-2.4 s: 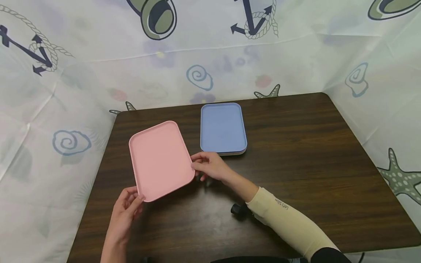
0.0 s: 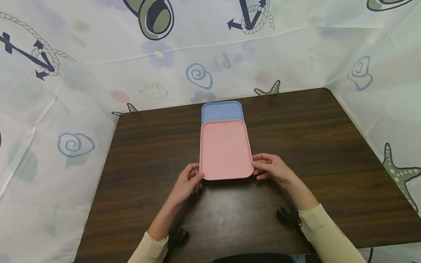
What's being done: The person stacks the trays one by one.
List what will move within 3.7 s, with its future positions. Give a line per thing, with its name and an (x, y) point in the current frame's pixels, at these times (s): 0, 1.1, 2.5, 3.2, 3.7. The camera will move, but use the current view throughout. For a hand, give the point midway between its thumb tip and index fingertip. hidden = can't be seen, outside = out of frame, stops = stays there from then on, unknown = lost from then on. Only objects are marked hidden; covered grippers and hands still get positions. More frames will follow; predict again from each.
pink tray: (226, 150) (225, 137) (224, 129) (224, 126) (224, 125)
left hand: (198, 170) (197, 154) (197, 143) stops
right hand: (246, 161) (244, 152) (243, 143) stops

